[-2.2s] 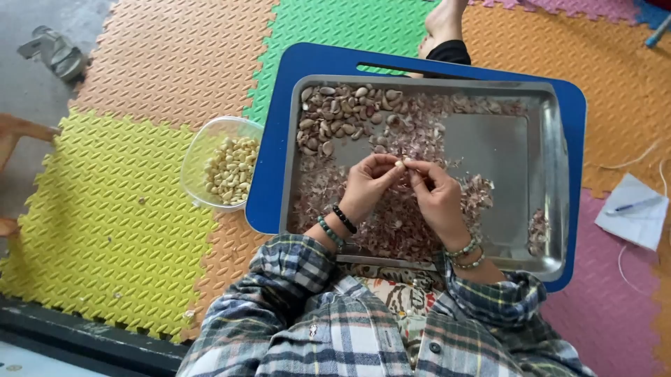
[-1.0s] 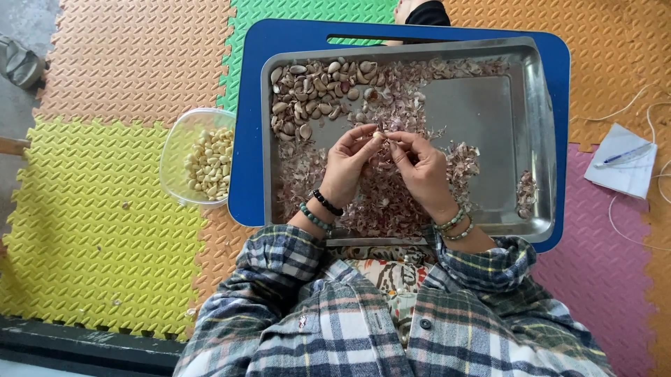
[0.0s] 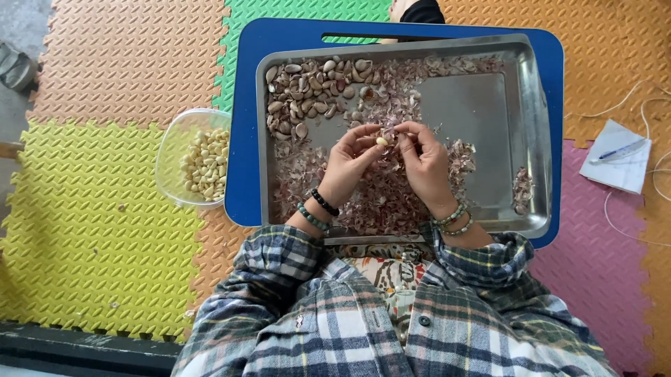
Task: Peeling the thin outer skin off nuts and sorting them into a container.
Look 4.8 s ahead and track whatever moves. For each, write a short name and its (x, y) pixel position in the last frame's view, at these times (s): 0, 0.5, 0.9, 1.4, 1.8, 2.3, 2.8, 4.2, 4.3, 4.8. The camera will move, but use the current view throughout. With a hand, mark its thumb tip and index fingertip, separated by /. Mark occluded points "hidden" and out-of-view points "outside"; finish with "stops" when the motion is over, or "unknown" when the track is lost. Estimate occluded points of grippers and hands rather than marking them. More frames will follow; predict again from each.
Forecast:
small nut with thin pinkish skin: hidden (342, 142) (342, 142) (364, 133) (383, 126) (381, 132) (383, 137) (390, 133) (383, 132) (389, 138)
left hand: (380, 144)/(376, 128) (218, 126)/(207, 113) (234, 113)/(229, 109) (349, 147)/(346, 136) (378, 125)/(377, 121) (376, 129)/(376, 131) (381, 135)/(377, 135) (382, 139)/(387, 131) (378, 134)/(382, 127) (383, 140)/(387, 135)
right hand: (401, 135)/(394, 130) (400, 137)/(402, 136) (396, 139)/(395, 135) (396, 143)/(395, 129) (412, 129)/(405, 122) (393, 137)/(387, 133) (379, 146)/(388, 140) (408, 133)/(391, 133) (411, 132)/(394, 128) (396, 144)/(391, 133)

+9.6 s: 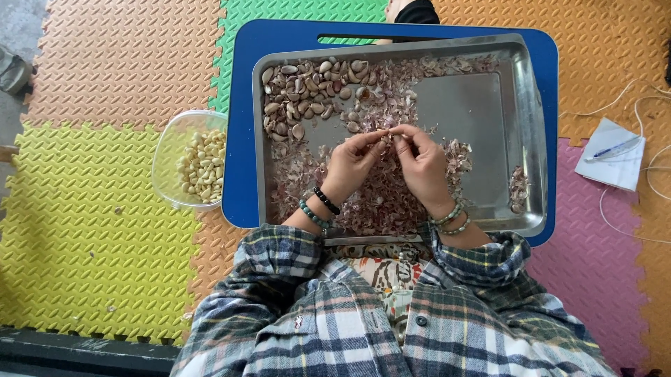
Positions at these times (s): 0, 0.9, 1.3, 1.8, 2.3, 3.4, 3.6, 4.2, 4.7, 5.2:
left hand: (381, 145)/(383, 132) (369, 136)/(378, 128) (372, 137)/(381, 129) (373, 140)/(383, 129) (374, 140)/(384, 130) (379, 142)/(377, 131) stops

